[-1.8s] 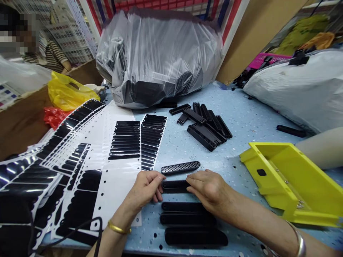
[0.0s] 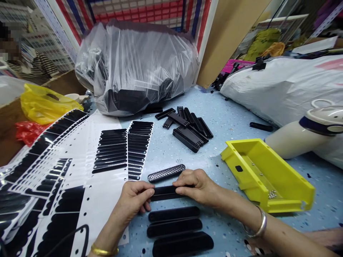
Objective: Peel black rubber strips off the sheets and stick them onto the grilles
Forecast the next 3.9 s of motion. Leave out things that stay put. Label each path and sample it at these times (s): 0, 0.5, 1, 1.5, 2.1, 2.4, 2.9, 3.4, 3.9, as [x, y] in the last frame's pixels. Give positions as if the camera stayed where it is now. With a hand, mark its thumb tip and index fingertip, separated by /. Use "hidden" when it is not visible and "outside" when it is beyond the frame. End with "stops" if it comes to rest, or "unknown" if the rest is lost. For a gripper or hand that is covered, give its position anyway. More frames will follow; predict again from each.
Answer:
black grille with rubber strip: [168, 193] [169, 193] [171, 192] [171, 192] [170, 193] [172, 192] [168, 196] [166, 196] [171, 202]
left hand: [156, 189]/[156, 190] [158, 190]/[156, 190] [156, 189]/[156, 190] [156, 191]/[156, 191] [156, 191]/[156, 192] [156, 191]/[156, 193] [156, 192]/[157, 193] [156, 192]/[157, 194] [157, 196]/[150, 203]
right hand: [175, 189]/[171, 189] [178, 178]/[177, 187] [188, 186]/[189, 187] [191, 173]/[198, 187] [191, 174]/[190, 180] [183, 181]/[189, 189] [170, 194]/[175, 188] [161, 183]/[177, 194] [183, 167]/[193, 183]

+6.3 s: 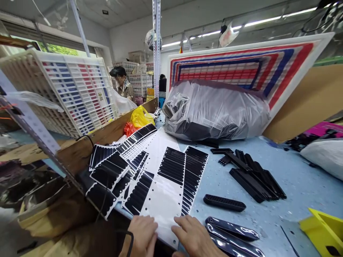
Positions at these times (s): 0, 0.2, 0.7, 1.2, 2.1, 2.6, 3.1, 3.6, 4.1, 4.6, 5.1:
black mesh grille: [225, 203] [225, 203] [225, 203] [225, 203] [225, 203] [225, 203] [225, 203] [225, 203] [225, 203] [227, 213] [225, 214]
white sheet of black strips: [167, 189] [168, 188] [167, 188] [170, 219] [173, 217] [158, 193] [159, 187] stops
black rubber strip: hidden hidden hidden hidden [169, 210] [268, 218] [257, 244] [245, 219] [234, 212] [227, 210] [224, 211]
right hand: [178, 249]/[174, 232] [171, 239]/[169, 223] [163, 247]/[166, 239] [179, 229]/[174, 229] [170, 220]/[172, 236] [293, 233]/[278, 222] outside/[276, 255] [277, 227]/[267, 216] [252, 222]/[246, 225] [240, 215]/[232, 212] [238, 217]/[235, 221]

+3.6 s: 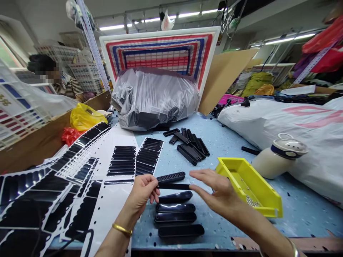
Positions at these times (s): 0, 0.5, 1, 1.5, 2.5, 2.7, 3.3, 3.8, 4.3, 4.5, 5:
black mesh grille: [171, 178] [171, 178] [172, 184] [171, 186] stops
left hand: [163, 178]/[157, 187] [161, 174]/[158, 179] [156, 188]/[161, 188] [159, 188]/[161, 183] [160, 187]/[160, 183] [160, 179]/[160, 182] [162, 181]/[160, 184] [162, 182]/[160, 186] [161, 177]/[160, 184] [163, 180]/[161, 189] [162, 183]/[163, 188]
right hand: [193, 182]/[188, 176] [184, 183]/[181, 188] [180, 181]/[176, 180] [179, 183]/[177, 187] [178, 183]/[176, 187] [178, 184]/[176, 187] [178, 184]/[178, 189] [179, 186]/[178, 189] [179, 185]/[178, 189] [179, 186]/[178, 189] [178, 187]/[174, 187]

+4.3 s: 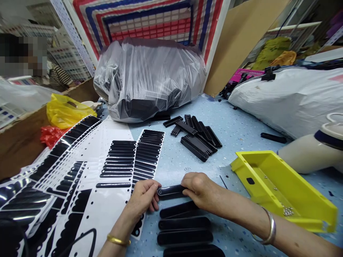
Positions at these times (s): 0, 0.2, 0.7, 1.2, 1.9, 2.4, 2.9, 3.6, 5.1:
black mesh grille: [174, 192] [174, 193] [175, 193] [176, 193] [175, 193] [178, 193] [179, 193] [178, 193] [183, 193]
black rubber strip: [174, 191] [174, 191] [175, 190] [175, 191] [175, 190] [178, 191] [179, 190] [178, 191] [183, 190]
left hand: [162, 183]/[162, 190] [165, 187]/[163, 196] [165, 189]/[166, 194] [167, 190]/[166, 195] [168, 190]/[166, 195] [168, 189]/[165, 196] [168, 190]/[165, 197] [164, 191]/[165, 198] [174, 189]/[172, 183]
right hand: [186, 191]/[185, 195] [186, 192]/[185, 196] [185, 193]/[180, 192] [186, 190]/[183, 195] [185, 192]/[180, 189] [191, 170]/[184, 170] [191, 185]/[199, 193] [190, 180]/[201, 189] [194, 181]/[193, 189]

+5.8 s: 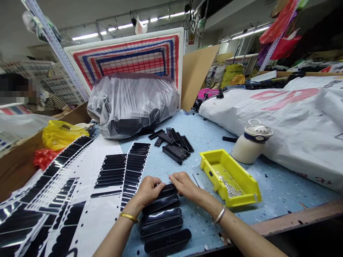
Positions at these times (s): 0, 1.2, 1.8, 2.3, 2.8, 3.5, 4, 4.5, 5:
black mesh grille: [164, 191] [158, 209] [155, 229] [157, 200] [156, 205] [140, 219] [141, 209] [144, 206] [132, 210]
bunch of rubber-covered black grilles: [163, 228] [163, 228] [163, 228] [163, 228] [165, 227] [163, 206] [158, 206] [160, 206] [149, 206]
black rubber strip: [164, 190] [158, 207] [155, 228] hidden hidden hidden hidden hidden hidden
left hand: [164, 184]/[161, 193] [156, 218]/[159, 206] [151, 234]/[156, 222] [147, 207]/[147, 199] [156, 249]/[168, 252] [143, 207]/[137, 215] [151, 212]/[145, 207] [156, 207]/[150, 202] [151, 209]/[151, 198]
right hand: [167, 177]/[170, 188] [166, 188]/[164, 195] [165, 191]/[169, 212] [173, 179]/[178, 188] [151, 212]/[159, 203] [165, 187]/[178, 200] [161, 202]/[166, 197] [158, 198]/[159, 190] [151, 210]/[151, 194]

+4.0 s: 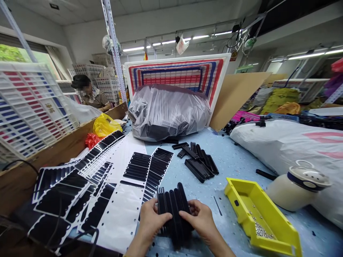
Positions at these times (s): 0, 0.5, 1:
bunch of rubber-covered black grilles: [177, 213] [180, 213] [169, 207]
left hand: [169, 216]/[164, 210] [175, 214]/[169, 207] [176, 212]/[174, 203]
right hand: [180, 211]/[185, 209] [180, 206]/[181, 200] [176, 212]/[175, 199]

